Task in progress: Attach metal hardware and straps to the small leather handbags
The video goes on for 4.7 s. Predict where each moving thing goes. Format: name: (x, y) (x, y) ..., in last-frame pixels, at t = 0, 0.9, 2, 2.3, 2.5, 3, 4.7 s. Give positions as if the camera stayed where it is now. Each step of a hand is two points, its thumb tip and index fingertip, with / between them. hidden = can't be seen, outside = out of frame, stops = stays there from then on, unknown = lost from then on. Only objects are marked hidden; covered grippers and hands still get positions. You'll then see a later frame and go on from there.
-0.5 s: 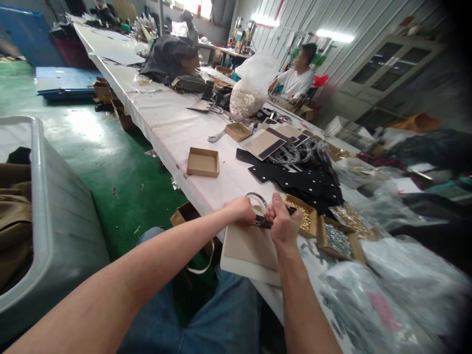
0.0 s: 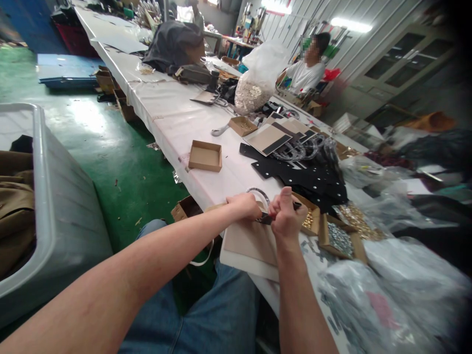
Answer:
dark metal prying tool: (279, 213) (270, 203) (272, 212) (272, 217) (275, 215) (274, 213) (264, 204)
left hand: (264, 217)/(252, 206) (263, 218)/(252, 208) (263, 217)/(251, 206) (260, 220)/(251, 208) (256, 222)/(251, 208) (252, 222)/(250, 209) (255, 216)/(249, 208)
right hand: (287, 190)/(281, 211) (273, 167)/(276, 187) (278, 184)/(273, 207) (279, 193)/(270, 214) (285, 191)/(273, 213) (282, 187)/(274, 209) (263, 166)/(269, 184)

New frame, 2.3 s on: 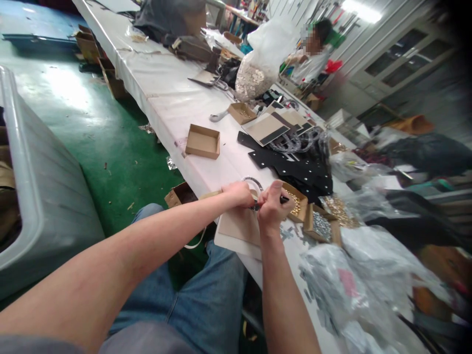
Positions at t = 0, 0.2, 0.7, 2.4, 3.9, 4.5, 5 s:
small beige handbag with black trim: (242, 227) (242, 227) (242, 228) (245, 228) (250, 227) (258, 235) (260, 234)
dark metal prying tool: (268, 204) (271, 202) (270, 200) (259, 192) (293, 215) (296, 209) (325, 230)
left hand: (254, 207)/(246, 195) (251, 209)/(246, 196) (247, 208)/(245, 196) (250, 203)/(245, 196) (245, 200)/(247, 187) (266, 211)/(263, 208) (243, 221)/(244, 214)
right hand: (278, 181)/(266, 201) (283, 180)/(269, 200) (281, 175)/(270, 196) (262, 154)/(266, 173) (280, 208)/(292, 221) (275, 207)/(281, 209) (325, 204)/(313, 227)

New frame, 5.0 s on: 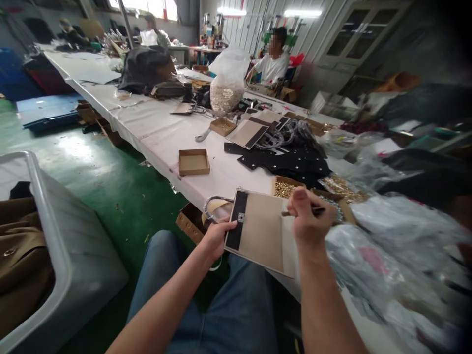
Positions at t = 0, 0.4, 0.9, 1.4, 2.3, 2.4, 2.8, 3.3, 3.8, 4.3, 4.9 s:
small beige handbag with black trim: (260, 231) (256, 226) (253, 223) (248, 220) (252, 221) (250, 221) (247, 223) (245, 222) (244, 223) (250, 221) (250, 220)
dark metal prying tool: (302, 211) (267, 213) (261, 208) (253, 204) (269, 212) (267, 211) (258, 208) (247, 202) (247, 203) (254, 204) (256, 207)
left hand: (240, 224)/(242, 217) (245, 224)/(246, 216) (245, 224)/(247, 216) (245, 220)/(246, 214) (246, 220)/(247, 215) (246, 219)/(246, 215) (245, 219)/(245, 216) (244, 219)/(243, 217) (245, 218)/(243, 217) (247, 217)/(246, 215) (244, 212)/(243, 215)
right hand: (292, 189)/(295, 211) (289, 194)/(277, 216) (279, 186)/(272, 209) (259, 182)/(256, 205) (304, 194)/(289, 212) (302, 193)/(288, 211) (285, 182)/(275, 203) (252, 173)/(255, 195) (256, 177)/(258, 198) (266, 179)/(261, 202) (271, 183)/(267, 207)

